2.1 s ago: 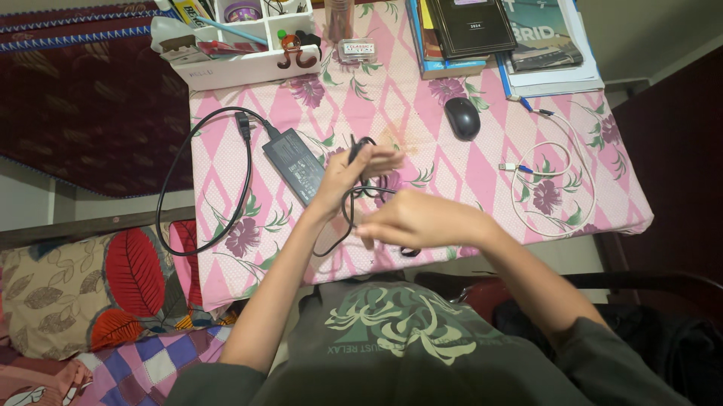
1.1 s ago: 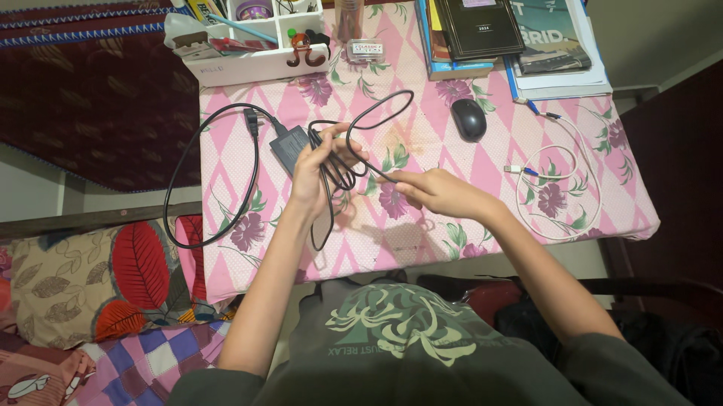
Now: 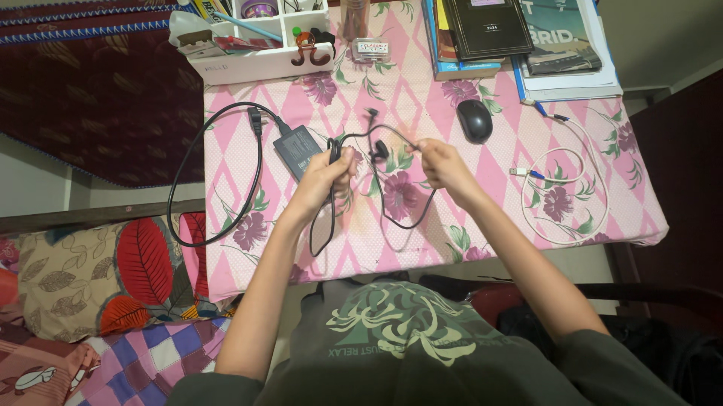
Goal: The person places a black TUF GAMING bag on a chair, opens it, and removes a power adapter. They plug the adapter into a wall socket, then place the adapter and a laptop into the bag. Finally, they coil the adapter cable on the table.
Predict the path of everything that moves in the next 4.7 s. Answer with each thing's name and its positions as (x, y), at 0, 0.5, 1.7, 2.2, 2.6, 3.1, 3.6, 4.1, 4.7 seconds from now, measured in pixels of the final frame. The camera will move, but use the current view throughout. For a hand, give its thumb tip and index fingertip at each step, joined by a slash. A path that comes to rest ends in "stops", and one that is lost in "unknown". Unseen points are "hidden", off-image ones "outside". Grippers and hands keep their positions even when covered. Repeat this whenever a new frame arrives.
black power adapter with cable: (307, 159) (310, 168) (316, 173) (313, 175) (306, 168) (294, 165) (295, 165) (304, 173) (300, 163)
left hand: (349, 153)/(349, 175) (373, 159)/(379, 134) (397, 207)/(399, 209) (393, 225)/(389, 231) (330, 159)/(359, 212) (285, 134)/(319, 162) (325, 121)/(349, 110) (376, 171)/(386, 204) (335, 137)/(356, 162)
right hand: (424, 146)/(412, 154) (359, 223)/(367, 209) (372, 172)/(361, 170) (418, 71)/(408, 70) (400, 106)/(400, 125) (390, 108)/(389, 118) (360, 228)/(350, 216) (381, 164)/(365, 138) (360, 141)/(358, 150)

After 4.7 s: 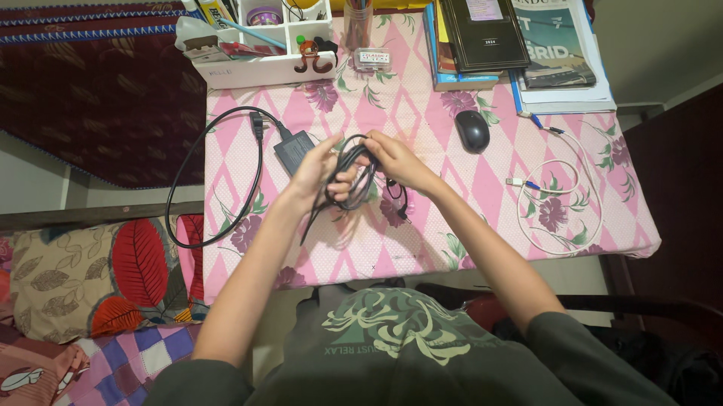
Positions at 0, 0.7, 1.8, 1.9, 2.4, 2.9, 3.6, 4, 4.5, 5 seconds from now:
black power adapter with cable: (305, 162) (312, 176) (316, 174) (314, 173) (316, 164) (309, 160) stops
left hand: (340, 139)/(360, 165) (306, 116)/(311, 141) (316, 148)/(318, 156) (322, 156)/(317, 161) (334, 166)/(322, 142) (288, 154)/(294, 182) (287, 147)/(290, 180) (306, 155)/(306, 181) (312, 170)/(321, 184) (302, 166)/(304, 199)
right hand: (364, 144)/(362, 153) (382, 146)/(384, 137) (339, 171)/(334, 171) (333, 188)/(336, 173) (335, 164)/(331, 156) (309, 169)/(309, 159) (331, 258)/(313, 252) (301, 235)/(298, 230) (322, 159)/(321, 157) (322, 169)/(310, 167)

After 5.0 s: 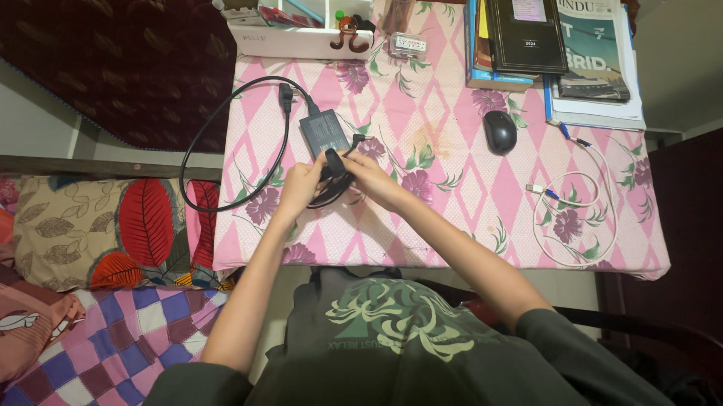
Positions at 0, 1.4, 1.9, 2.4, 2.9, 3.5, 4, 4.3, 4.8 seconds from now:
left hand: (321, 156)/(318, 189) (329, 151)/(334, 183) (334, 145)/(339, 176) (303, 137)/(313, 171) (321, 146)/(331, 172) (315, 158)/(343, 159) (336, 162)/(341, 180) (322, 158)/(331, 173) (321, 169)/(318, 150)
right hand: (342, 161)/(329, 158) (360, 187)/(376, 169) (364, 195)/(383, 185) (385, 197)/(386, 187) (351, 178)/(349, 177) (332, 144)/(337, 141) (345, 132)/(334, 129) (354, 177)/(342, 180) (338, 181)/(328, 179)

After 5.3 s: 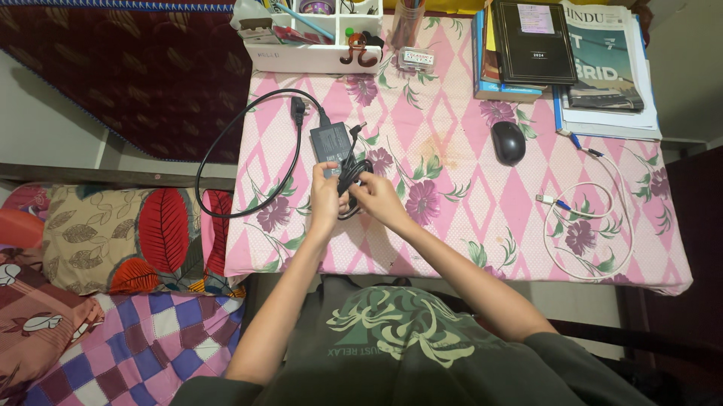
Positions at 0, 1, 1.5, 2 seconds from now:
left hand: (333, 175)/(334, 166) (352, 193)/(357, 180) (335, 164)/(339, 165) (340, 174)/(337, 154)
right hand: (349, 185)/(349, 188) (357, 175)/(348, 190) (366, 175)/(358, 181) (353, 184)/(339, 165)

